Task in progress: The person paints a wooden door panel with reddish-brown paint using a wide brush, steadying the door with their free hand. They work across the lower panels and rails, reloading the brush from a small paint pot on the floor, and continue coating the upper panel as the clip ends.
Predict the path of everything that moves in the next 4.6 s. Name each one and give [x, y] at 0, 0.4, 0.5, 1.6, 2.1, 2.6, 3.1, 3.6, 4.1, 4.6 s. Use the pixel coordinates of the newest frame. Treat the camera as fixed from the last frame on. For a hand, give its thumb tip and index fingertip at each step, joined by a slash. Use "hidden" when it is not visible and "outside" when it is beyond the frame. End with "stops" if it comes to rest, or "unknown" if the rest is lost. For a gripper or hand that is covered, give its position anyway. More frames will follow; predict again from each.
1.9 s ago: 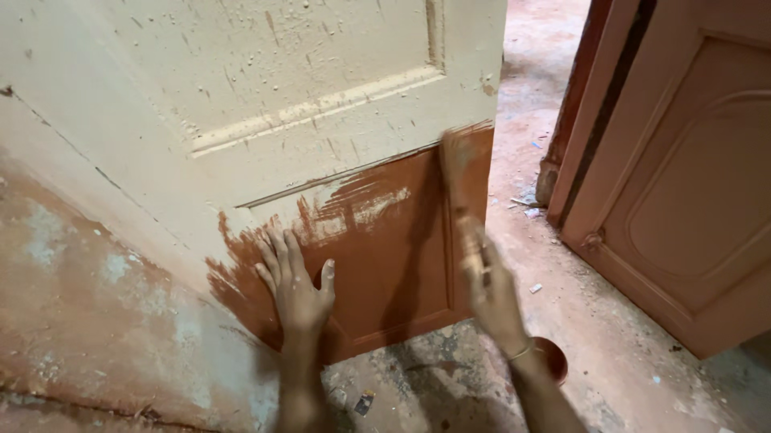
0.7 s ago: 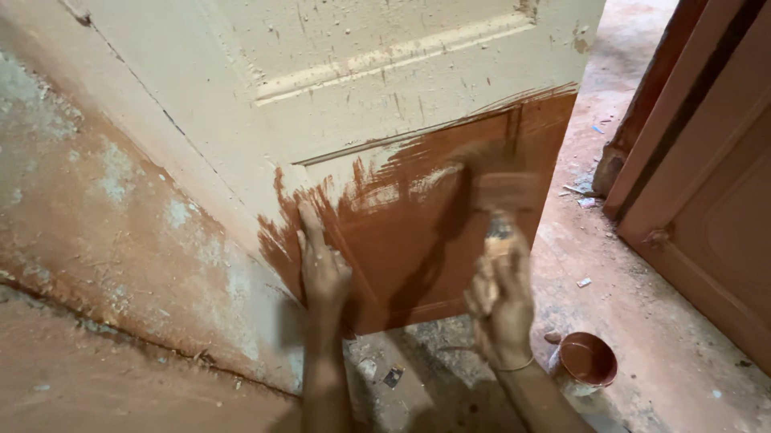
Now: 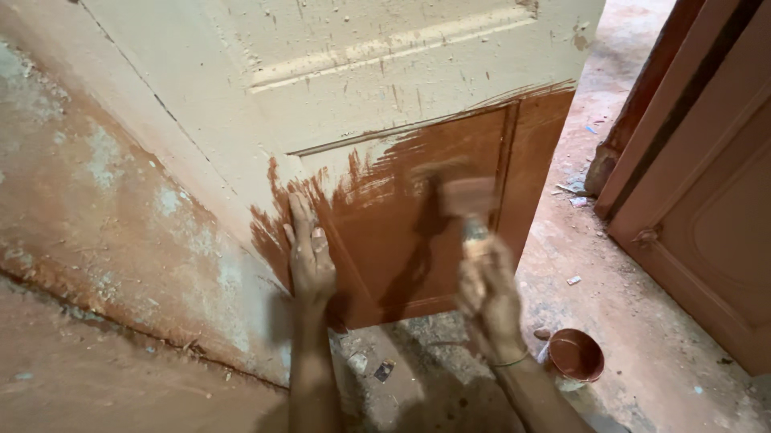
wide paintbrush: [472, 214] [455, 215] [380, 273] [560, 202] [408, 294] [539, 205] [574, 200] [520, 288] [511, 191] [352, 218]
left hand: [315, 229]/[290, 193] [319, 227]/[289, 193] [318, 228]/[289, 194] [331, 227]/[293, 196] [330, 228]/[293, 197] [370, 236]/[340, 196] [392, 253]/[369, 217] [365, 260]/[335, 225] [338, 255]/[299, 227] [328, 256]/[292, 227]
right hand: [483, 255]/[478, 236] [463, 258]/[458, 243] [403, 299]/[397, 284] [553, 255]/[558, 230] [439, 316]/[431, 286] [551, 268]/[557, 243] [587, 260]/[594, 230] [545, 313]/[526, 283] [508, 250]/[515, 221] [387, 262]/[379, 235]

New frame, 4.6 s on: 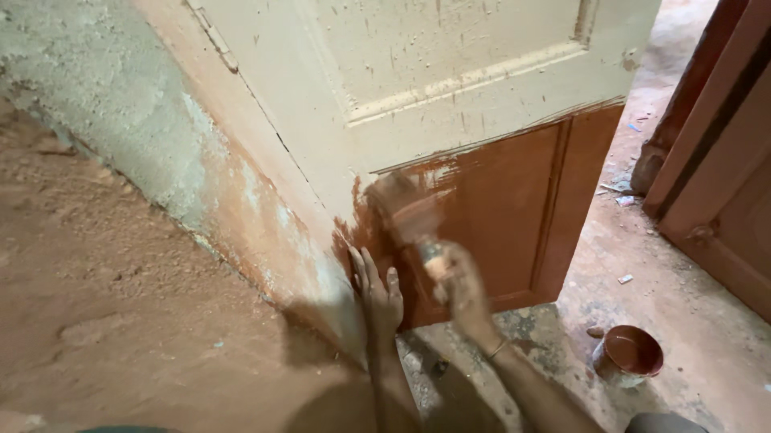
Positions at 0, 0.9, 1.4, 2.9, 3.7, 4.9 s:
wide paintbrush: [418, 229] [438, 216] [446, 251] [461, 234] [461, 231] [489, 228]
right hand: [452, 266]/[441, 243] [465, 275]/[462, 243] [483, 283]/[457, 251] [491, 280]/[485, 254] [486, 270]/[480, 243] [517, 275]/[510, 254]

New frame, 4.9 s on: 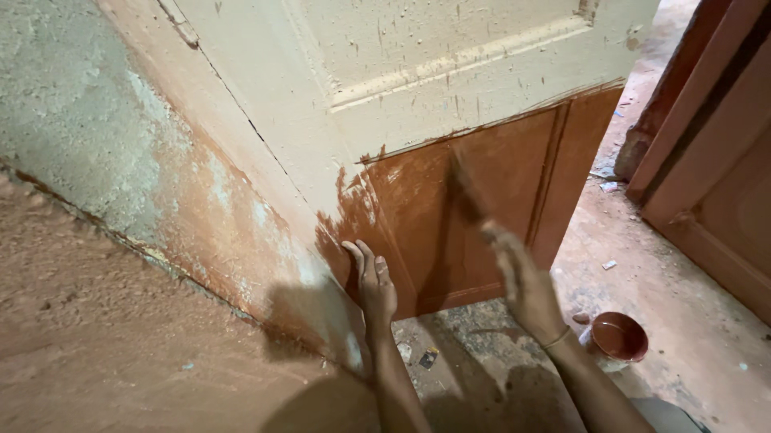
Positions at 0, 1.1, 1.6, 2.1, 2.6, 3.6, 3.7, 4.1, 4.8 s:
wide paintbrush: [479, 214] [443, 249] [467, 243] [455, 204] [450, 293] [376, 285] [405, 271] [385, 282] [366, 277]
left hand: [377, 245]/[355, 225] [376, 246]/[354, 226] [377, 245]/[357, 227] [377, 247]/[356, 228] [377, 247]/[354, 229] [419, 307]/[375, 284] [442, 309]/[417, 285] [425, 302]/[400, 285] [409, 296]/[402, 287]
right hand: [509, 261]/[501, 240] [481, 269]/[469, 256] [501, 294]/[491, 263] [486, 267]/[482, 234] [465, 319]/[449, 286] [518, 257]/[526, 227] [515, 258]/[523, 230] [508, 259]/[512, 236] [513, 256]/[527, 220]

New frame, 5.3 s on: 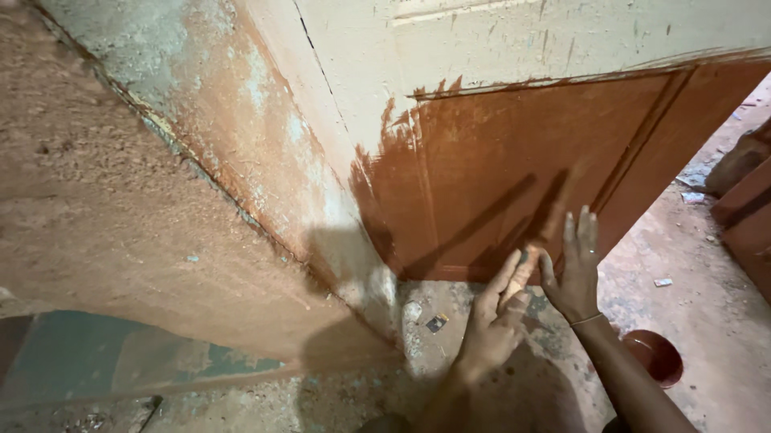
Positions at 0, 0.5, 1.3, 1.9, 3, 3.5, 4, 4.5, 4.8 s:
wide paintbrush: [540, 235] [431, 221] [461, 227] [372, 233] [407, 256] [423, 224] [454, 253] [479, 243] [468, 234]
left hand: [517, 296]/[504, 248] [458, 269]/[420, 226] [471, 272]/[455, 243] [395, 253]/[371, 230] [420, 269]/[414, 257] [435, 263]/[413, 231] [474, 290]/[449, 261] [485, 281]/[468, 251] [479, 283]/[457, 249]
right hand: [537, 247]/[570, 205] [536, 251]/[566, 208] [529, 255]/[555, 211] [513, 261]/[534, 214] [495, 270]/[508, 221] [498, 271]/[511, 223] [570, 230]/[592, 210] [560, 217]/[625, 165] [545, 195]/[562, 190]

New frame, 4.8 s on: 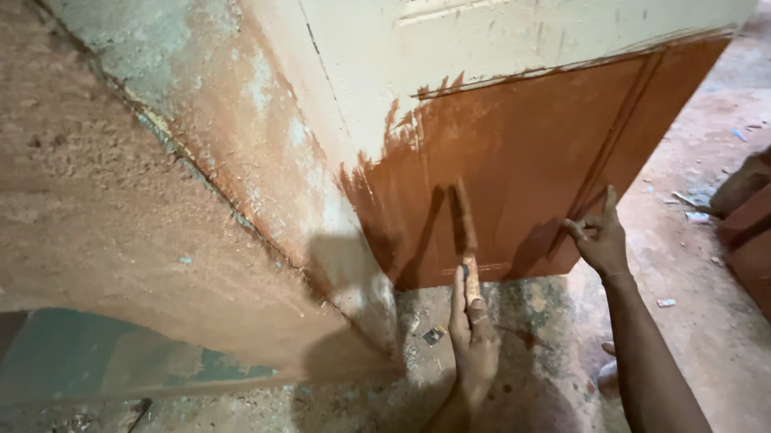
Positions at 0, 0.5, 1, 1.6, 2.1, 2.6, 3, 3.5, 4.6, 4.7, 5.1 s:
wide paintbrush: [469, 247] [459, 250] [517, 258] [654, 369] [654, 384] [650, 384] [668, 381] [643, 322] outside hidden hidden
left hand: [478, 297]/[457, 261] [470, 293]/[453, 265] [511, 296]/[513, 279] [592, 396]/[585, 329] [636, 417]/[623, 351] [635, 409]/[625, 343] [620, 376]/[601, 312] [541, 297]/[518, 238] unknown
right hand: [547, 210]/[565, 205] [491, 253]/[473, 250] [526, 288]/[524, 267] [681, 398]/[670, 389] [676, 405]/[659, 398] [672, 401]/[642, 387] [688, 387]/[678, 383] [672, 339]/[645, 322] unknown

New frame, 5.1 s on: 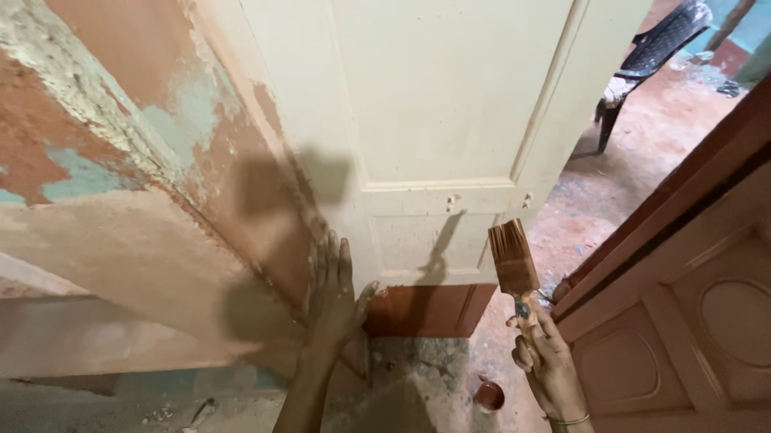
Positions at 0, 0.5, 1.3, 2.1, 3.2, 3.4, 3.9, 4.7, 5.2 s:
wide paintbrush: [518, 278] [465, 245] [441, 242] [435, 225] [436, 228] [456, 219] [549, 225] [538, 223] [366, 229]
left hand: [375, 284]/[340, 242] [389, 233]/[362, 190] [396, 235]/[381, 190] [392, 237]/[378, 191] [392, 236]/[377, 192] [392, 236]/[377, 192] [392, 238]/[378, 195] [393, 237]/[380, 190] [349, 241]/[311, 201]
right hand: [537, 328]/[529, 299] [478, 294]/[473, 267] [456, 284]/[452, 261] [452, 261]/[446, 241] [450, 267]/[448, 244] [467, 259]/[462, 239] [541, 258]/[544, 239] [528, 255]/[534, 237] [388, 261]/[384, 245]

